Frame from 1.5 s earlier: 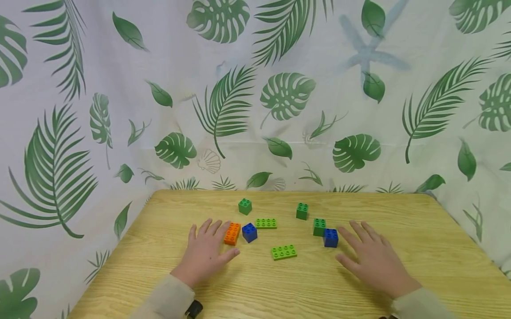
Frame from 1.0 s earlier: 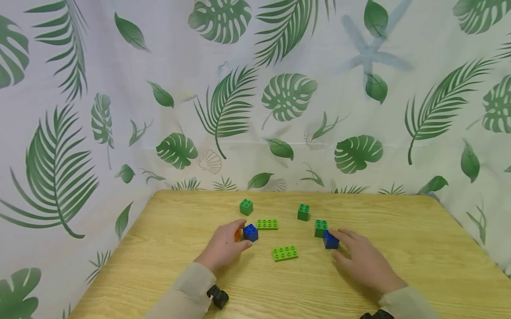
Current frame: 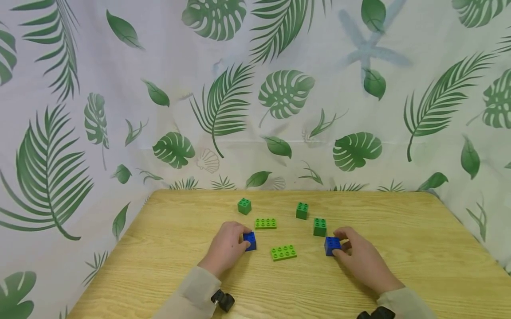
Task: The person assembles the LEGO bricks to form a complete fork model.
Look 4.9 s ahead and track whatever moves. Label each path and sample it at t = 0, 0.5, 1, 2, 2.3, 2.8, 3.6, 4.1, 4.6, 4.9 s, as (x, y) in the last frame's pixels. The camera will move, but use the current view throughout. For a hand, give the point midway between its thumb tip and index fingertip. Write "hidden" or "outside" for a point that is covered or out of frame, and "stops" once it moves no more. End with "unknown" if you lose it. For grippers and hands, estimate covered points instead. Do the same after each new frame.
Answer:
blue square brick: (249, 241) (251, 251) (258, 264) (275, 278) (276, 279) (276, 280) (276, 283) stops
blue square brick: (332, 246) (331, 249) (328, 252) (297, 263) (289, 266) (281, 271) stops
left hand: (259, 230) (262, 241) (269, 256) (283, 269) stops
right hand: (333, 235) (330, 238) (327, 239) (299, 250) (292, 254) (283, 258) stops

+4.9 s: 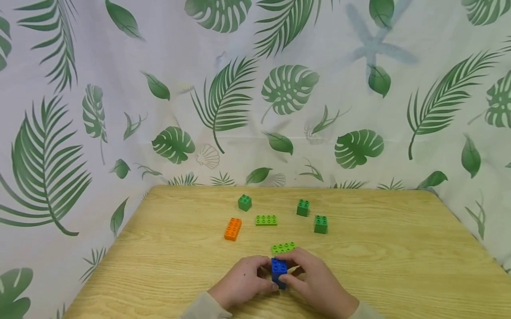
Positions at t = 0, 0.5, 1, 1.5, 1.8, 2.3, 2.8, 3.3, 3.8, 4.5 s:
blue square brick: (279, 282) (280, 282) (279, 282) (279, 282) (279, 283) (277, 282) (257, 273) (227, 259) (205, 243) (195, 237)
blue square brick: (279, 269) (279, 269) (280, 268) (280, 268) (279, 268) (277, 268) (257, 260) (225, 247) (201, 232) (193, 226)
left hand: (285, 268) (285, 268) (284, 259) (285, 262) (285, 262) (284, 261) (266, 255) (238, 244) (215, 227) (205, 222)

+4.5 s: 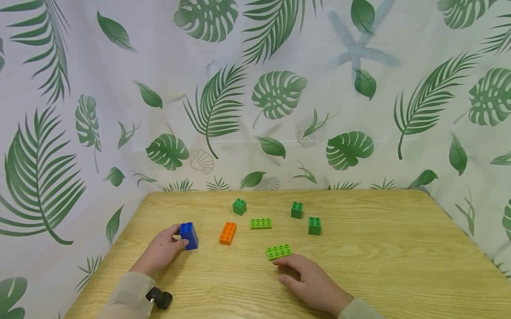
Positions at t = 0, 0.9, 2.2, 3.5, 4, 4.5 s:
lime green flat plate: (261, 223) (261, 223) (261, 223) (263, 240) (258, 260) (260, 274)
lime green flat plate: (279, 252) (279, 252) (278, 252) (287, 264) (288, 266) (289, 274)
left hand: (200, 226) (221, 211) (268, 217) (266, 233) (262, 251) (264, 264)
right hand: (281, 259) (282, 256) (287, 248) (294, 254) (295, 256) (294, 264)

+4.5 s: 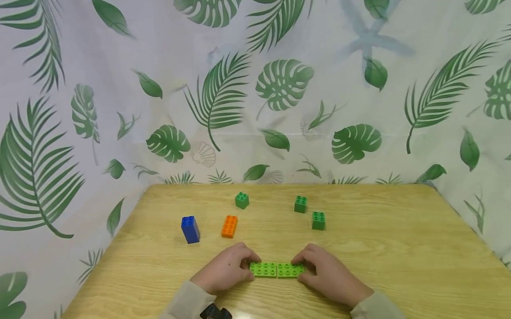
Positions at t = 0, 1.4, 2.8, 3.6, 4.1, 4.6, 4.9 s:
green square brick: (319, 221) (319, 221) (318, 220) (317, 229) (305, 254) (300, 264) (299, 266)
right hand: (297, 260) (300, 245) (320, 211) (317, 219) (306, 241) (301, 252) (300, 254)

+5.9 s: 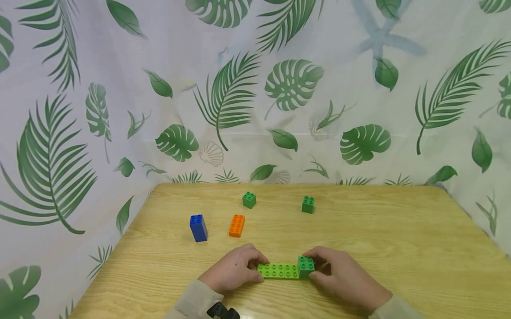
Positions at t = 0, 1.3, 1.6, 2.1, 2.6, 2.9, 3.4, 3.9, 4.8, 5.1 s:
green square brick: (308, 205) (308, 205) (308, 205) (308, 205) (308, 204) (308, 205) (308, 208) (308, 214) (294, 246) (290, 258)
right hand: (307, 256) (307, 253) (315, 235) (320, 207) (311, 198) (309, 197) (310, 200) (310, 205) (296, 235) (290, 247)

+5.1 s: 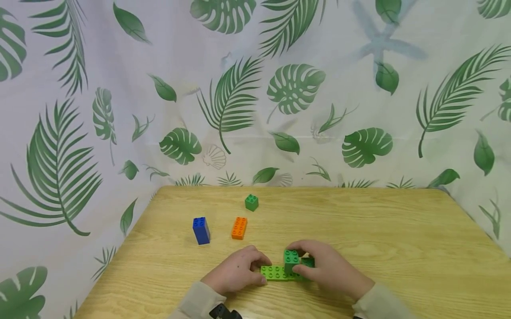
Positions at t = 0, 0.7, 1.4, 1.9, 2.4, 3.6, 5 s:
left hand: (276, 263) (277, 263) (277, 263) (277, 263) (278, 263) (273, 214) (263, 195)

